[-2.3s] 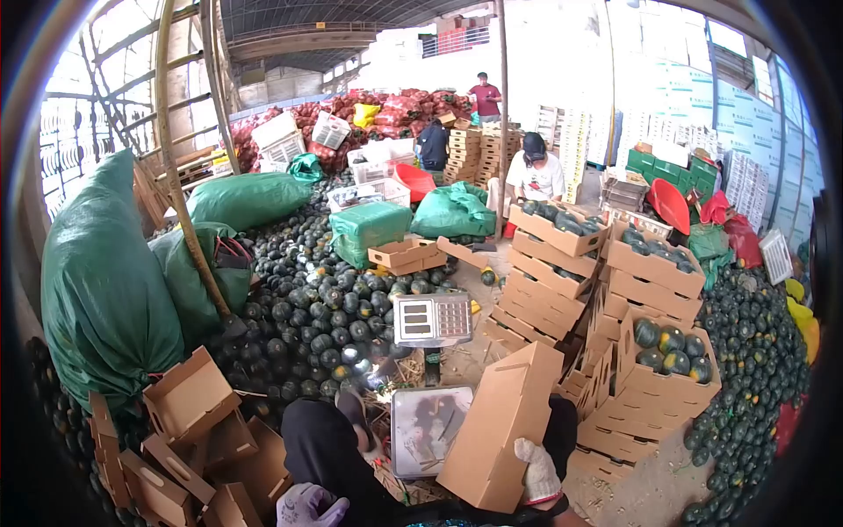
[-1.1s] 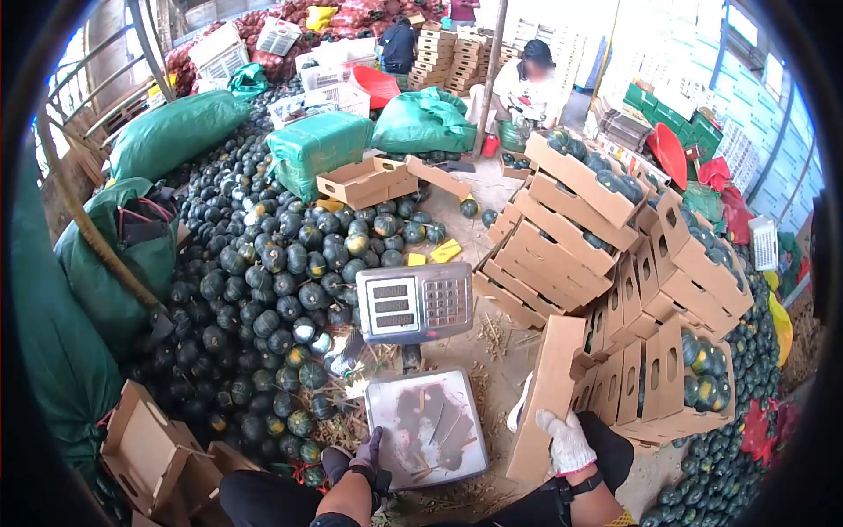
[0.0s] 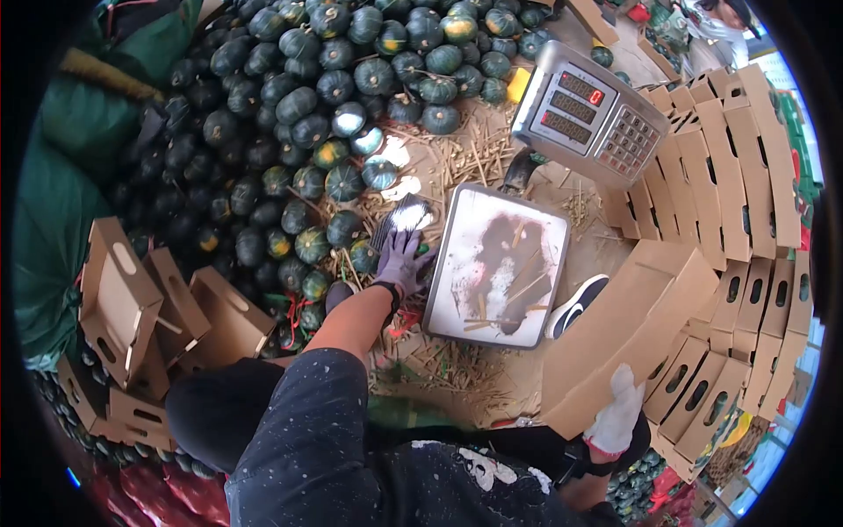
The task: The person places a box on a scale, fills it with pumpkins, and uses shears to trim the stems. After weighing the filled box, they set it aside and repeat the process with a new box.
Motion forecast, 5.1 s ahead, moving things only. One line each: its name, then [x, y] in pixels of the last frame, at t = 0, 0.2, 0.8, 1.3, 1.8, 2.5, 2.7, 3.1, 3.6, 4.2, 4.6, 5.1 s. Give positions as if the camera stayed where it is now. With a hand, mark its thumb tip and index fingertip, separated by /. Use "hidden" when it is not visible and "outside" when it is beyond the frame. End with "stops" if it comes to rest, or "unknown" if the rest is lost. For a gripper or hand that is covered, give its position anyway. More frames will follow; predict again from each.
cardboard tray box: [626, 336] [630, 338] [634, 366] [633, 361] [628, 353] [512, 273] [508, 285] [491, 271] stops
dark hand brush: [402, 224] [393, 268] [384, 368] [397, 370] hidden hidden hidden hidden hidden hidden hidden hidden
small green pumpkin: [345, 228] [345, 228] [345, 228] [345, 228] [345, 228] [345, 228] [368, 230] [388, 219] [466, 245] [455, 249] [464, 241] [464, 241]
small green pumpkin: [344, 183] [344, 183] [344, 183] [344, 183] [344, 183] [344, 183] [344, 183] [344, 183] [339, 180] [365, 223] [433, 290] [458, 292]
left hand: [422, 284]/[431, 251] [406, 318]/[414, 289] [403, 360]/[393, 342] [411, 382]/[417, 339] [418, 366]/[401, 346] [275, 264]/[271, 215] [359, 254]/[356, 219] [404, 220]/[405, 220] [362, 192]/[353, 162] [323, 203]/[366, 200] [399, 266]/[417, 299] [373, 260]/[378, 238]
right hand: [628, 367]/[629, 341] [624, 378]/[629, 346] [623, 425]/[629, 391] [624, 415]/[633, 380] [613, 424]/[617, 396] [516, 333]/[513, 324] [501, 350]/[505, 317] [443, 272]/[465, 245] [442, 254]/[470, 220] [435, 261]/[454, 225] [403, 305]/[412, 267] [441, 293]/[459, 265]

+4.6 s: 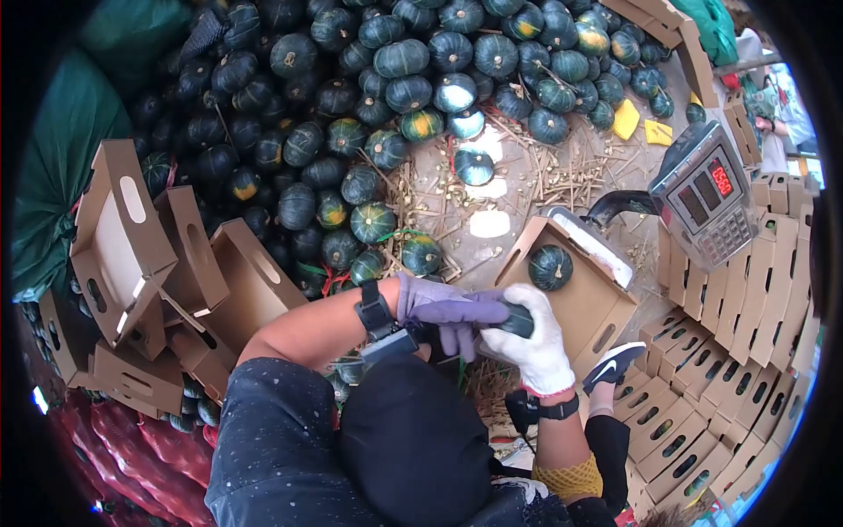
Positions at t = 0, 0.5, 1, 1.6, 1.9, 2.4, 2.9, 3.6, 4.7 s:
small green pumpkin with yellow patch: [421, 254] [445, 246] [524, 297] [578, 287] stops
small green striped pumpkin: [370, 269] [370, 269] [370, 269] [379, 223] [384, 221] [517, 303] [568, 323] [548, 332] [551, 339]
small green pumpkin: [373, 221] [373, 221] [373, 221] [373, 221] [373, 221] [373, 221] [373, 221] [365, 183] [603, 316]
left hand: [507, 300]/[505, 332] [451, 265]/[457, 239] [455, 294]/[484, 264] [396, 237]/[364, 205] [403, 238]/[370, 207] [508, 318]/[526, 236] [436, 243]/[439, 222] [383, 208]/[356, 166] [433, 236]/[417, 205]
right hand: [491, 338]/[510, 297] [520, 325]/[548, 301] [493, 308]/[531, 273] [578, 278]/[601, 279] [575, 287]/[610, 289] [529, 304]/[537, 275] [557, 330]/[592, 313] [541, 331]/[551, 317] [608, 309]/[623, 304]

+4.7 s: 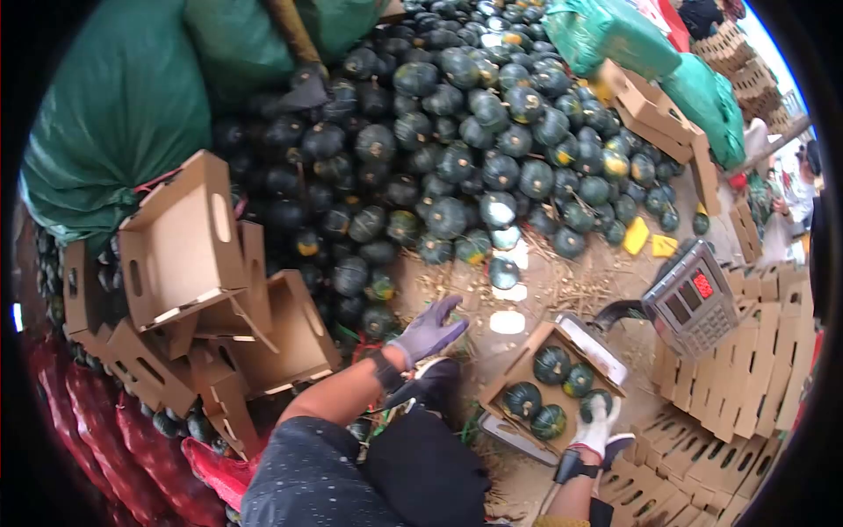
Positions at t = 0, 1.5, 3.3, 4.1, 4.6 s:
small green pumpkin: [378, 320] [586, 430] [568, 435] stops
left hand: [465, 324]/[454, 297] [502, 336]/[510, 330] outside outside/[582, 490] [522, 415]/[527, 386]
right hand: [601, 398]/[615, 396] [581, 436]/[608, 419] [518, 513]/[521, 508] [507, 526]/[512, 522] unknown

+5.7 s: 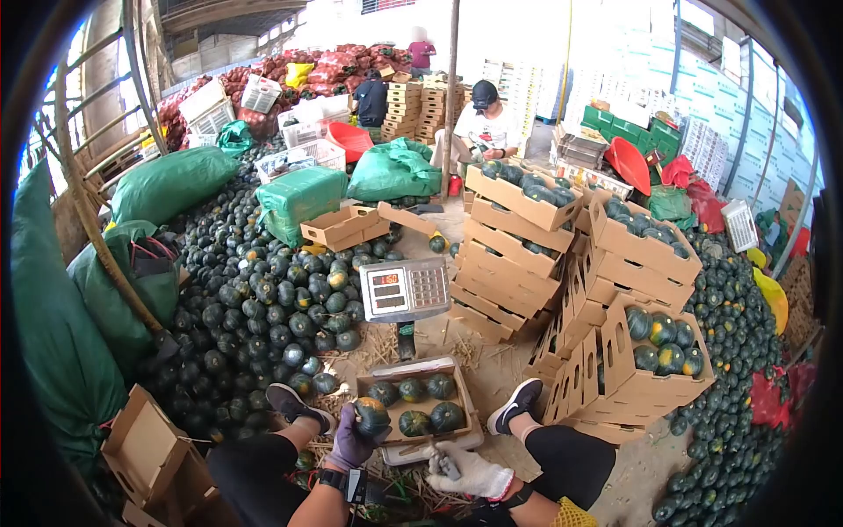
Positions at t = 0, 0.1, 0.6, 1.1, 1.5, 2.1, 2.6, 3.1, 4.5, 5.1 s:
small green pumpkin: [370, 418] [373, 423] [376, 434] [371, 435] [386, 464] [402, 465] [396, 467] [393, 473] [317, 429] [296, 399]
metal pruning shears: [445, 462] [446, 448] [431, 446] [428, 447] [425, 444] [425, 434] [406, 446] [408, 450] [378, 427] [346, 416]
left hand: [347, 406]/[369, 405] [351, 412]/[372, 410] [352, 415]/[380, 419] [347, 418]/[372, 420] [372, 453]/[385, 451] [390, 440]/[407, 438] [384, 443]/[401, 447] [379, 449]/[401, 454] [279, 419]/[316, 408] [267, 388]/[290, 374]
right hand: [429, 477]/[425, 456] [430, 466]/[432, 447] [415, 466]/[424, 446] [412, 466]/[423, 445] [402, 460]/[421, 446] [411, 439]/[420, 433] [406, 445]/[409, 435] [398, 460]/[407, 449] [366, 443]/[382, 430] [347, 421]/[354, 410]

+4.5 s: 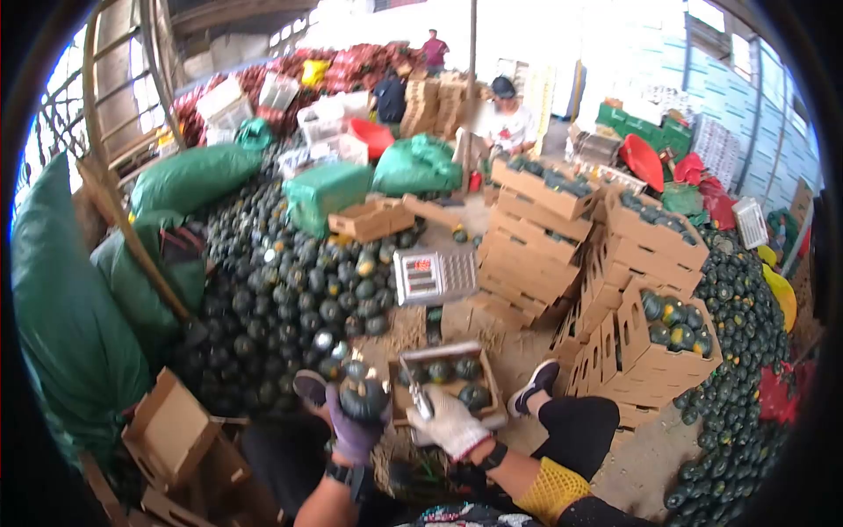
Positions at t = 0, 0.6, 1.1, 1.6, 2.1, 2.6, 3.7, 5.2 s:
small green pumpkin: [362, 398] [337, 374] [328, 377] [316, 375] [358, 390] [416, 409] [409, 403] [412, 409]
metal pruning shears: [419, 397] [387, 388] [365, 384] [357, 396] [434, 409] [466, 394] [427, 373] hidden
left hand: [325, 390]/[361, 379] [309, 364]/[332, 351] [305, 370]/[322, 357] [298, 369]/[305, 359] [356, 379]/[344, 377] [426, 406]/[424, 397] [410, 383]/[408, 365] [400, 393]/[408, 395]
right hand: [408, 412]/[422, 400] [389, 392]/[396, 382] [373, 392]/[375, 376] [348, 412]/[352, 408] [425, 425]/[442, 414] [452, 407]/[472, 398] [439, 376]/[444, 370] [476, 377]/[478, 383]

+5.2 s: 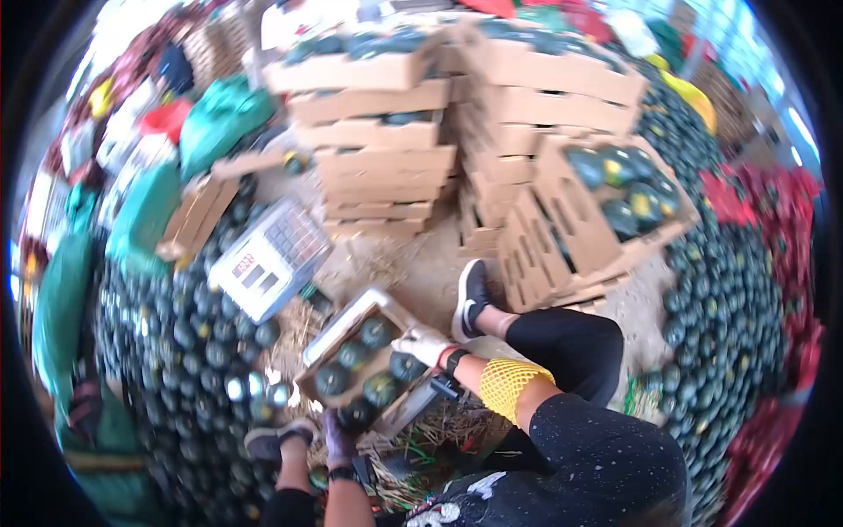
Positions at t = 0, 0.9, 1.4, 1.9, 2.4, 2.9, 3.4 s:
cardboard tray box: [366, 369] [639, 172] stops
small green pumpkin: [332, 379] [590, 132] [609, 141] stops
small green pumpkin: [357, 414] [613, 171] [646, 186] stops
small green pumpkin with yellow patch: [353, 354] [648, 138] [638, 141] stops
small green striped pumpkin: [381, 389] [657, 175] [672, 180] stops
small green pumpkin: [377, 331] [689, 151] [662, 144] stops
small green pumpkin: [407, 364] [699, 181] [696, 180] [692, 179] stops
left hand: [333, 410]/[342, 402] [669, 334]/[603, 246] outside outside outside/[235, 512] outside/[236, 518] outside
right hand: [396, 347]/[402, 347] [733, 177]/[716, 166] [721, 200]/[725, 180] [676, 188]/[687, 202] [566, 352]/[577, 323] [526, 350]/[514, 338] [740, 235]/[724, 204]

